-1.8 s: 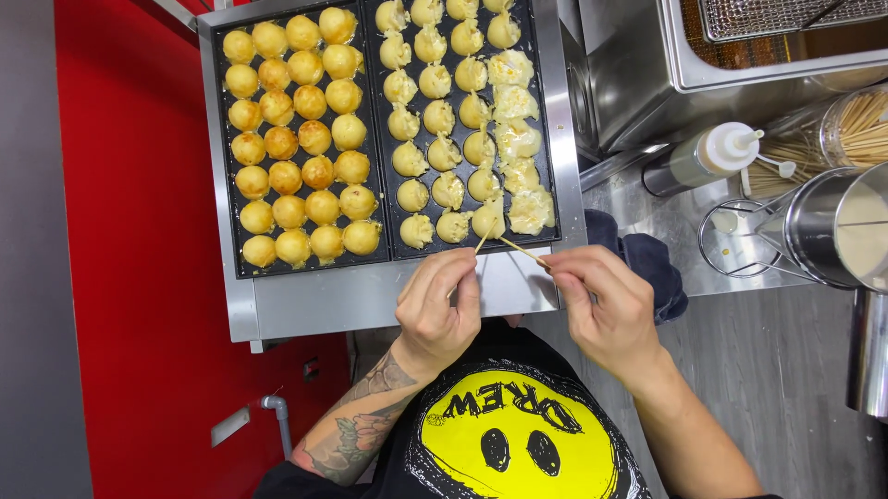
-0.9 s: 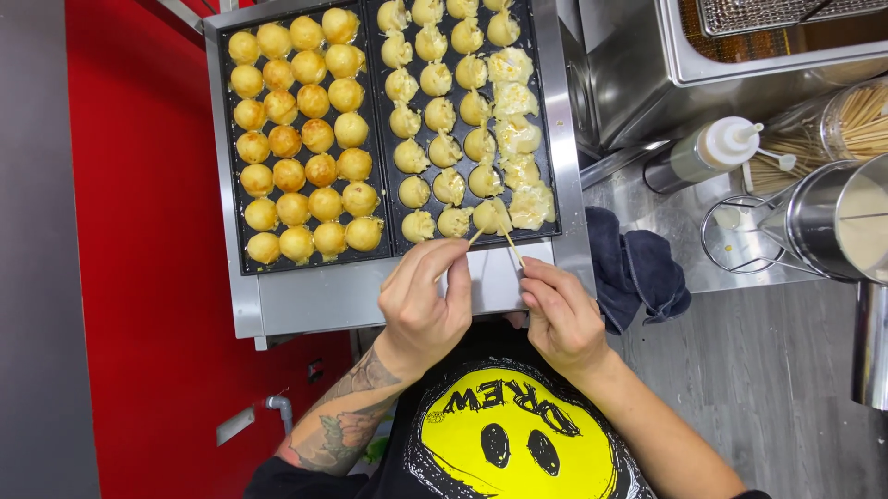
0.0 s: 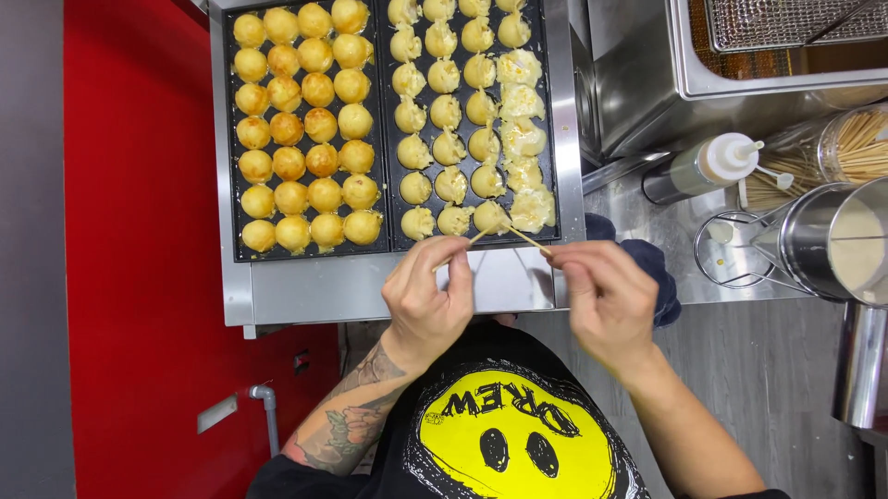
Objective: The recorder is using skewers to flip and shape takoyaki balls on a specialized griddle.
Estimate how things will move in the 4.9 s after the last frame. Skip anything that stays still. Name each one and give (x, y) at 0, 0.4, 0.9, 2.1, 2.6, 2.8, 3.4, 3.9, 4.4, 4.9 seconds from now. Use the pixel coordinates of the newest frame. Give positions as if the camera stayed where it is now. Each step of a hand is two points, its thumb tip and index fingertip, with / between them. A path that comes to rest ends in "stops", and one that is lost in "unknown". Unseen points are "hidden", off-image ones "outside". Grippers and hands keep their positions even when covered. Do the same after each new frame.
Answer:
wooden skewer: (469, 244) (474, 248) (472, 252) (407, 259) (407, 267) (449, 264) (469, 256) (473, 249) (494, 236) (516, 233)
wooden skewer: (547, 251) (547, 251) (538, 263) (480, 264) (575, 256) (581, 227) (605, 202) (600, 241) (580, 262) (601, 273)
left hand: (460, 250)/(459, 241) (460, 259)/(460, 250) (463, 264)/(460, 253) (399, 268)/(393, 262) (397, 269)/(392, 262) (441, 269)/(437, 260) (462, 261)/(460, 252) (465, 253)/(463, 246) (485, 246)/(483, 237) (503, 250)/(503, 241)
right hand: (566, 258)/(559, 255) (560, 265)/(560, 261) (545, 289)/(548, 284) (487, 293)/(488, 288) (602, 269)/(592, 272) (613, 229)/(605, 235) (636, 192)/(629, 202) (623, 226)/(600, 238) (596, 271)/(595, 271) (645, 281)/(619, 283)

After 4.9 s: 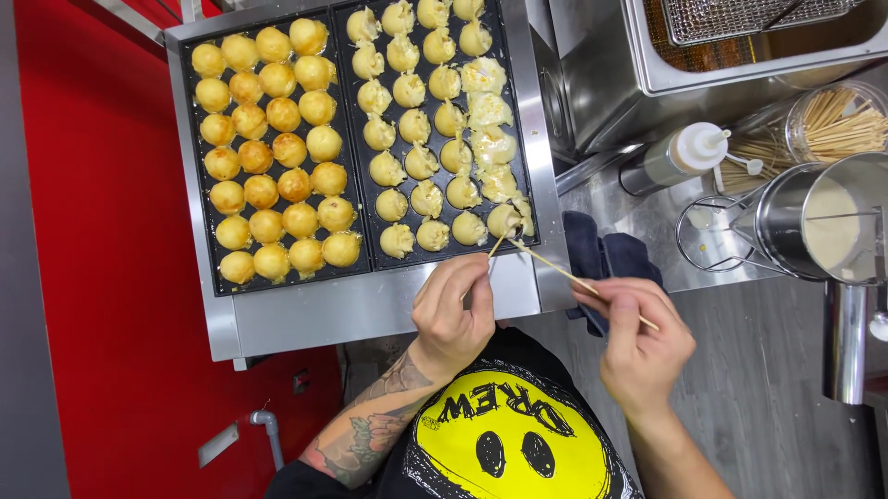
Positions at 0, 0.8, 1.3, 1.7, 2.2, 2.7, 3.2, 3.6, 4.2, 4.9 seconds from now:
wooden skewer: (491, 252) (503, 255) (463, 240) (472, 214) (451, 224) (491, 216) (450, 226) (430, 210) (469, 174) (443, 182)
wooden skewer: (580, 283) (560, 283) (554, 218) (555, 225) (575, 228) (577, 210) (548, 170) (536, 178) (551, 194) (548, 190)
left hand: (481, 269)/(479, 262) (493, 281)/(493, 272) (454, 252)/(450, 244) (465, 227)/(463, 219) (448, 232)/(444, 222) (484, 229)/(483, 219) (437, 230)/(434, 222) (421, 215)/(418, 208) (463, 190)/(462, 177) (443, 182)/(439, 171)
right hand: (623, 288)/(599, 291) (571, 306)/(571, 304) (566, 228)/(568, 230) (572, 216)/(557, 227) (607, 219)/(592, 228) (602, 206)/(596, 210) (569, 172)/(564, 178) (547, 188)/(548, 183) (575, 203)/(570, 207) (575, 198)/(569, 202)

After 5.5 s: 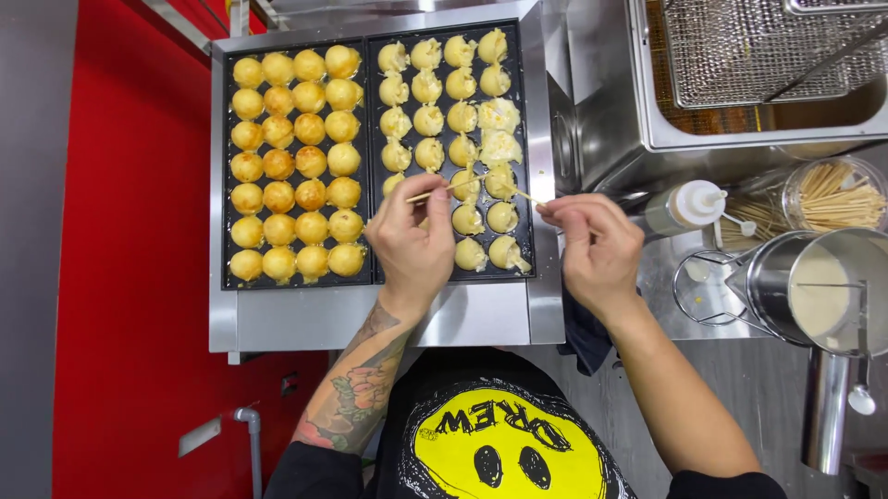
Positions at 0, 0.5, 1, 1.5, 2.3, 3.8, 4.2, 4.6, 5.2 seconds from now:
wooden skewer: (450, 187) (447, 215) (398, 195) (400, 206) (385, 187) (449, 140) (412, 109) (440, 83) (448, 87)
wooden skewer: (541, 204) (557, 222) (503, 226) (508, 215) (499, 210) (542, 157) (518, 116) stops
pale takoyaki ball: (499, 182) (500, 183) (476, 182) (475, 182) (482, 175) stops
pale takoyaki ball: (499, 147) (499, 147) (499, 147) (499, 147) (499, 147) (479, 136) stops
pale takoyaki ball: (498, 115) (498, 115) (498, 115) (498, 115) (498, 115) (498, 115) (481, 116) stops
left hand: (441, 185)/(440, 179) (439, 214)/(436, 208) (384, 189)/(383, 185) (391, 204)/(390, 198) (382, 180)/(380, 173) (445, 139)/(448, 131) (407, 100)/(406, 95) (431, 76)/(434, 70) (438, 80)/(436, 71)
right hand: (567, 207)/(556, 212) (591, 221)/(573, 229) (519, 223)/(507, 227) (537, 208)/(520, 218) (519, 213)/(514, 217) (576, 144)/(559, 157) (536, 112)/(533, 121) (534, 88)/(520, 112) (533, 113)/(527, 122)

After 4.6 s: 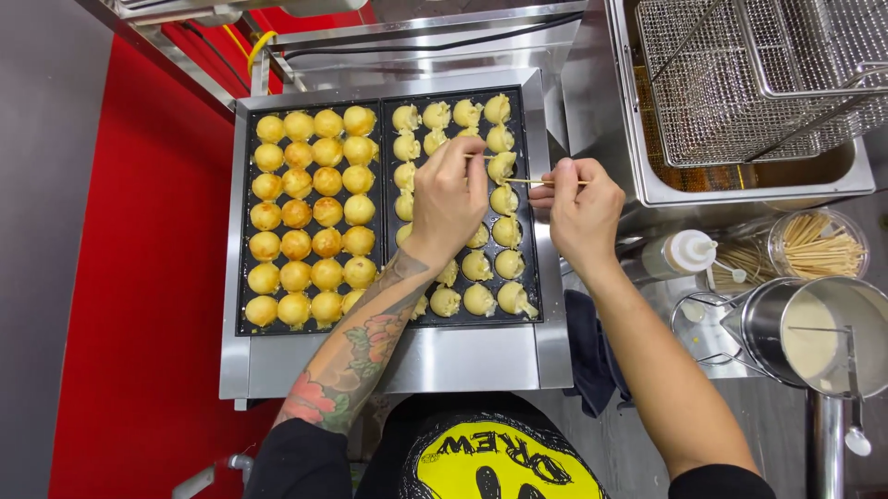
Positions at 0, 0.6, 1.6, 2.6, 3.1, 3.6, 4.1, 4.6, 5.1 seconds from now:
wooden skewer: (483, 157) (490, 160) (482, 161) (498, 148) (511, 156) (484, 152) (480, 153) (496, 143) (498, 147)
wooden skewer: (545, 182) (547, 182) (533, 191) (525, 194) (539, 205) (523, 204) (522, 209) (526, 200) (533, 206)
left hand: (475, 150)/(478, 145) (480, 154)/(480, 146) (470, 161)/(471, 152) (496, 138)/(498, 135) (503, 132)/(507, 127) (481, 138)/(482, 136) (474, 137)/(476, 136) (494, 128)/(493, 125) (492, 128)/(493, 123)
right hand: (564, 160)/(549, 179) (565, 183)/(559, 190) (545, 194)/(542, 198) (521, 222)/(525, 216) (539, 227)/(545, 225) (524, 233)/(527, 229) (519, 241)/(523, 233) (520, 237)/(525, 229) (532, 235)/(534, 230)

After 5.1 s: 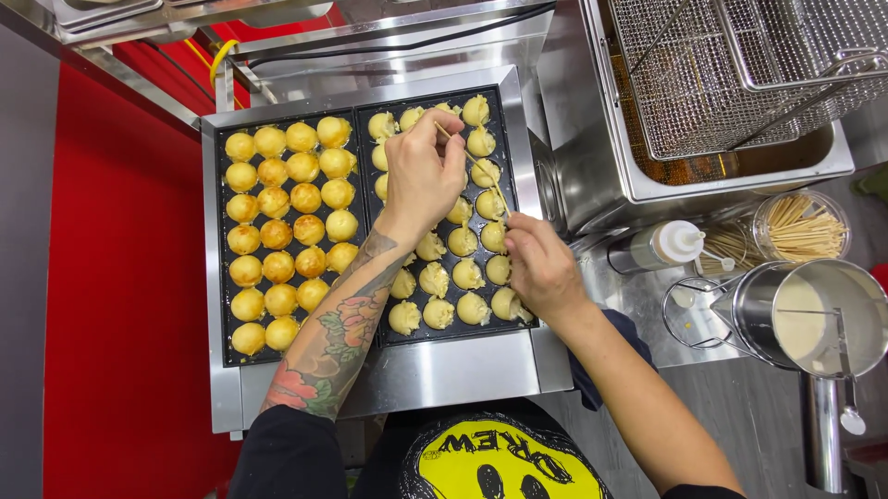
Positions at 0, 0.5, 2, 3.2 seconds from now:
wooden skewer: (466, 152) (472, 156) (457, 125) (400, 131)
wooden skewer: (506, 209) (517, 206) (499, 176) (480, 172)
pale takoyaki ball: (480, 141) (480, 141) (479, 141) (458, 153)
left hand: (458, 134)/(458, 129) (463, 137)/(464, 134) (448, 110)/(449, 108) (386, 115)/(385, 111)
right hand: (508, 238)/(510, 233) (530, 222)/(527, 222) (496, 206)/(499, 199) (501, 163)/(490, 174)

